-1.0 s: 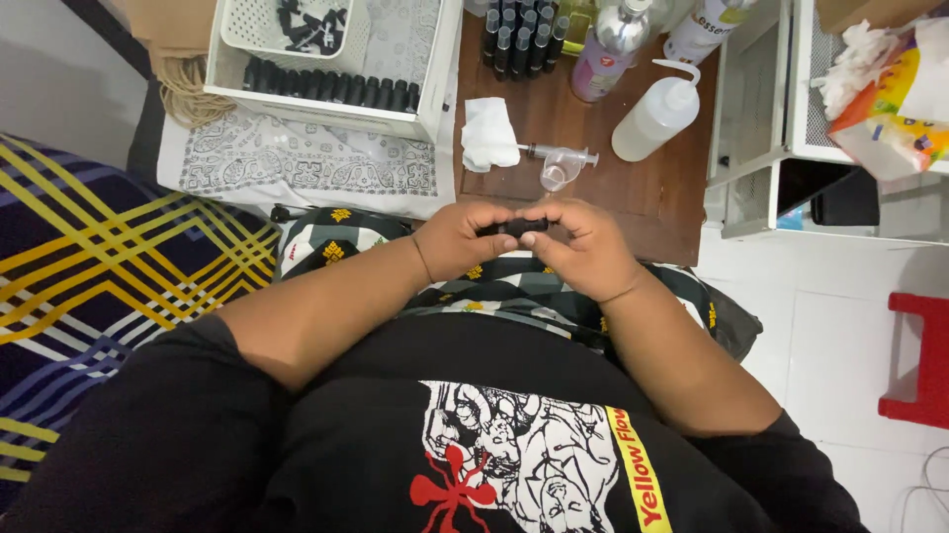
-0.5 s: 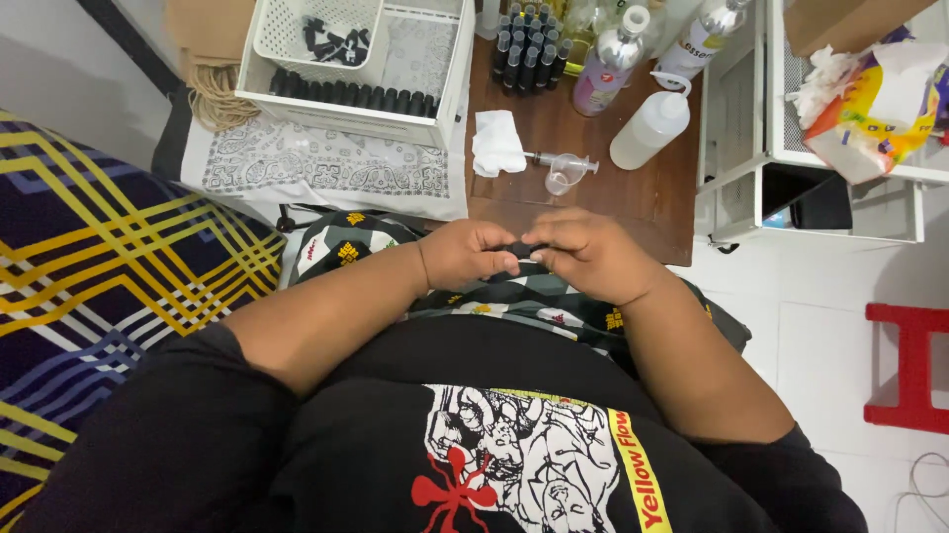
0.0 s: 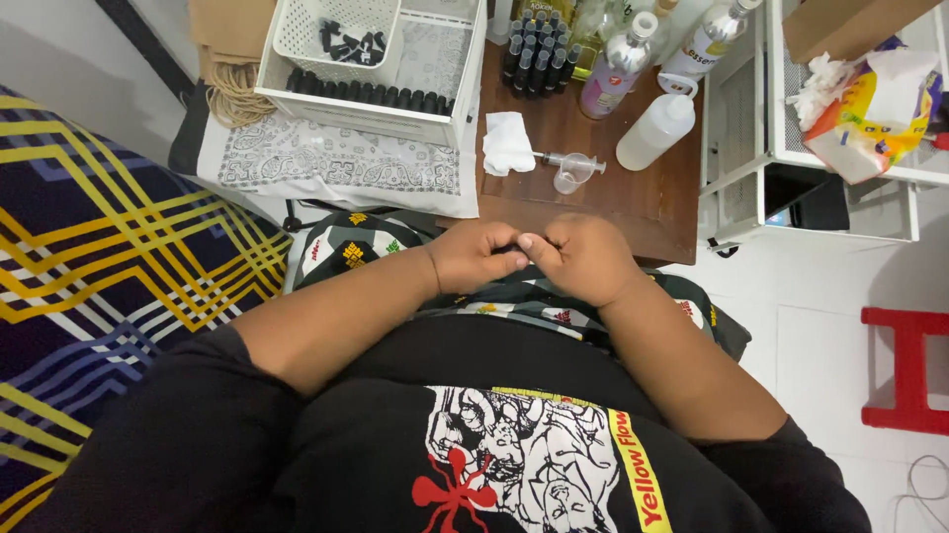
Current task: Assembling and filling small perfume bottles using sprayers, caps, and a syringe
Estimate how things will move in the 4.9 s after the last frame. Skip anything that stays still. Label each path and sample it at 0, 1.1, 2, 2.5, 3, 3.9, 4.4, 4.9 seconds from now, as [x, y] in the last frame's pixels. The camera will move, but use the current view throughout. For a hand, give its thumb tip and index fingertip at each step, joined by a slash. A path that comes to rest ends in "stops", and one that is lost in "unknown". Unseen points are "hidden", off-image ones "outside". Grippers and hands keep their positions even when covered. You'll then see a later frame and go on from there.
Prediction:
small black perfume bottle: [519, 246] [525, 248] [545, 249] [653, 222] [669, 223] [665, 218] [657, 217] [644, 210]
left hand: [524, 260]/[527, 250] [516, 257]/[517, 271] [545, 245]/[538, 265] [477, 183]/[507, 201] [464, 179]/[487, 191] [466, 178]/[472, 186] [434, 147]/[433, 150] [295, 53]/[302, 64]
right hand: [524, 240]/[558, 255] [526, 254]/[516, 233] [548, 252]/[535, 236] [697, 195]/[674, 199] [706, 199]/[678, 212] [697, 197]/[675, 209] [686, 194]/[663, 207] [669, 185]/[650, 199]

